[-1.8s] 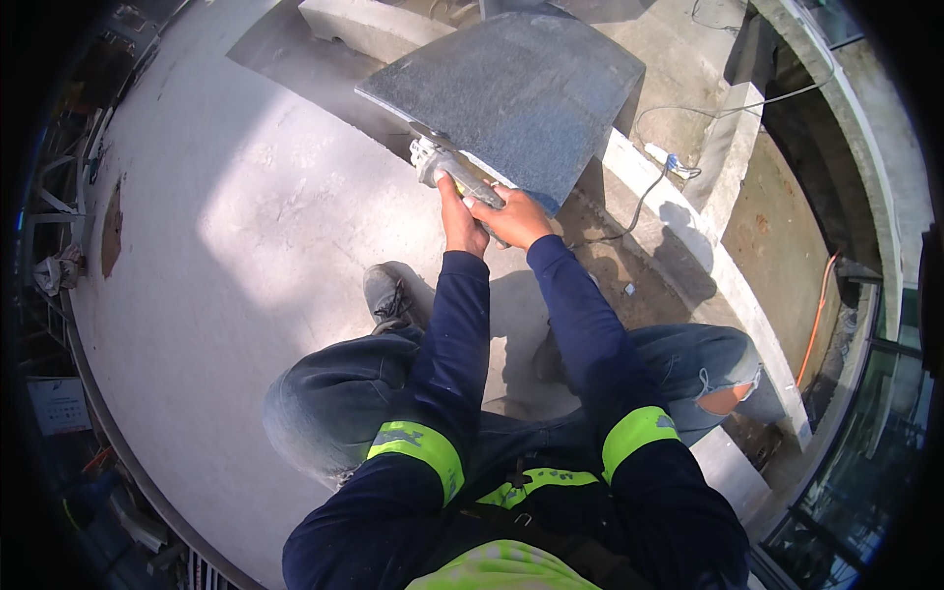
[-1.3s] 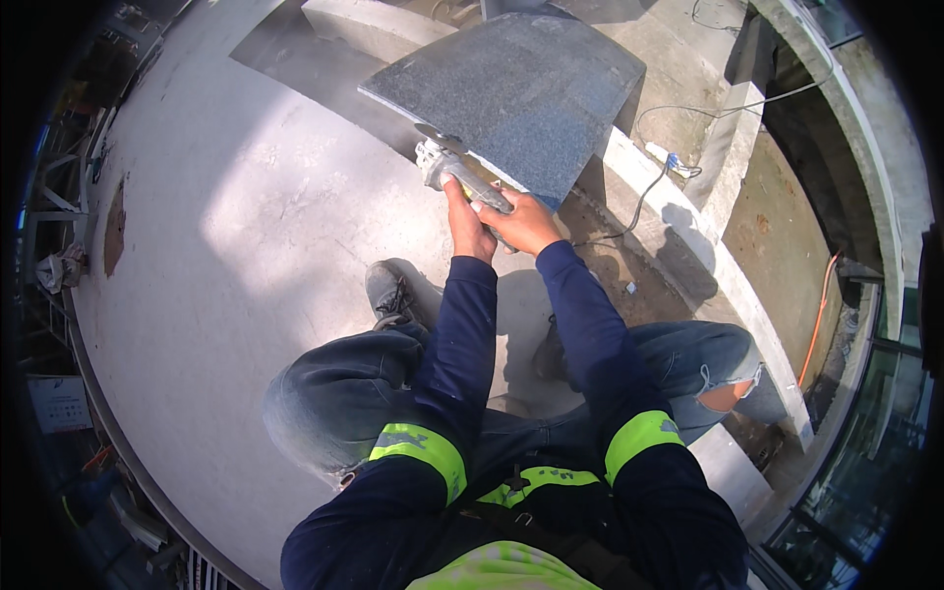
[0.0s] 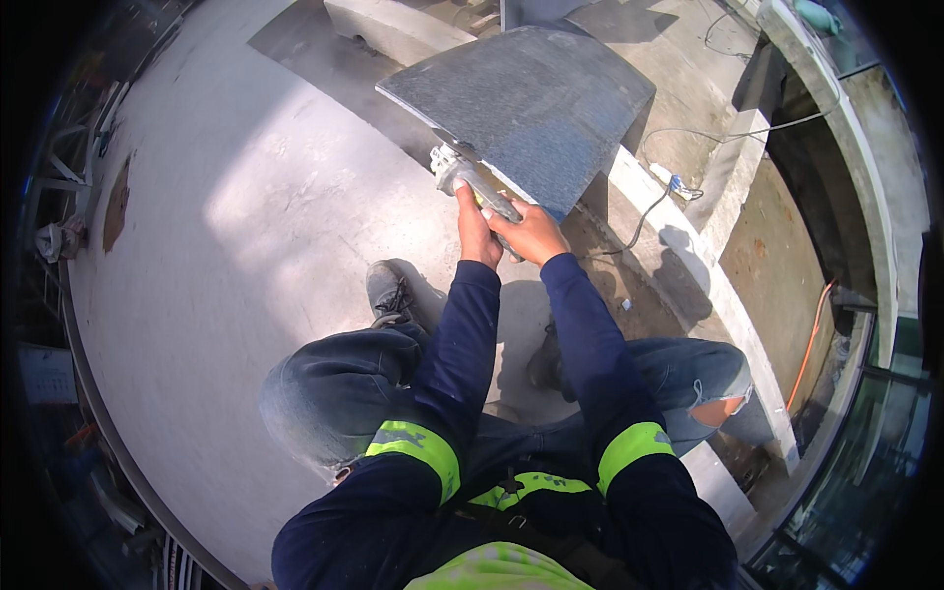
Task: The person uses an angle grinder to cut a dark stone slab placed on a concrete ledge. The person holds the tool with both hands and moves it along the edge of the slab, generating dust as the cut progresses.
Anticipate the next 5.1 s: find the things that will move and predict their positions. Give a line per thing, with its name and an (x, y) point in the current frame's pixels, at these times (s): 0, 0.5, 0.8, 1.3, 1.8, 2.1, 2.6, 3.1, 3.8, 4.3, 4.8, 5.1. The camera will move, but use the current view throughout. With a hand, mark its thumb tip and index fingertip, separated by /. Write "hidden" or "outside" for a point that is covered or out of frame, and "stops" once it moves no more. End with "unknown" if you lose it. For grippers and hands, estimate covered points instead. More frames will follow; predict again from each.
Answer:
left hand: (454, 181)/(482, 178) (453, 178)/(481, 176) (453, 181)/(480, 177) (457, 183)/(487, 181) (453, 178)/(481, 175) (457, 183)/(487, 179) (458, 184)/(486, 181) (459, 182)/(488, 178) (463, 185)/(491, 183) (462, 183)/(492, 182) (466, 186)/(499, 186) (467, 188)/(500, 189)
right hand: (483, 212)/(504, 196) (481, 209)/(505, 197) (483, 212)/(505, 197) (486, 216)/(507, 200) (483, 211)/(504, 196) (486, 215)/(506, 201) (490, 217)/(509, 201) (489, 213)/(506, 201) (492, 218)/(511, 202) (491, 215)/(509, 202) (497, 219)/(515, 206) (500, 221)/(517, 207)

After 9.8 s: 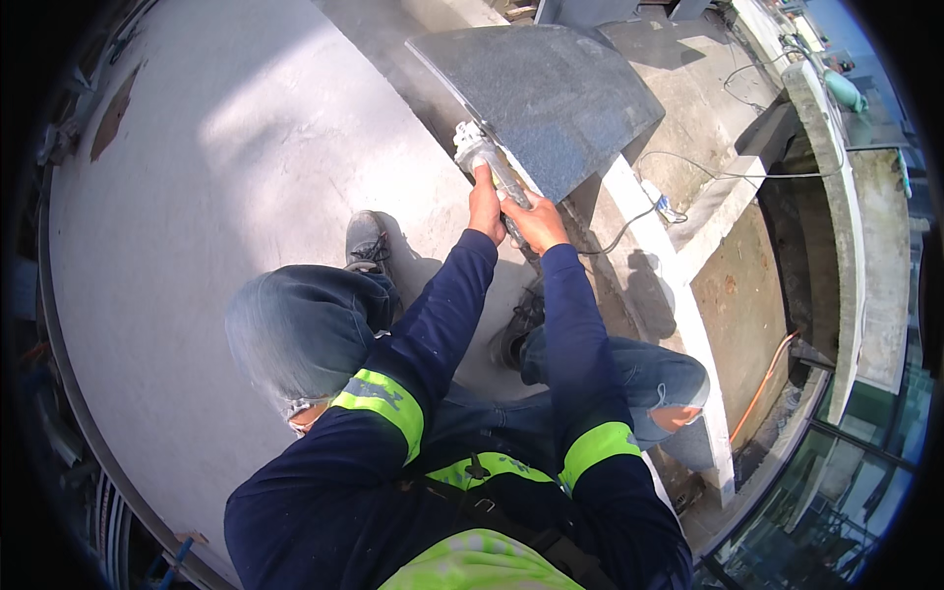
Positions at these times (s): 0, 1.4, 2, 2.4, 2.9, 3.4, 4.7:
right hand: (496, 195)/(510, 193) (497, 196)/(509, 194) (501, 204)/(513, 197) (504, 205)/(518, 203) (500, 201)/(515, 197) (505, 209)/(519, 202) (508, 210)/(518, 208)

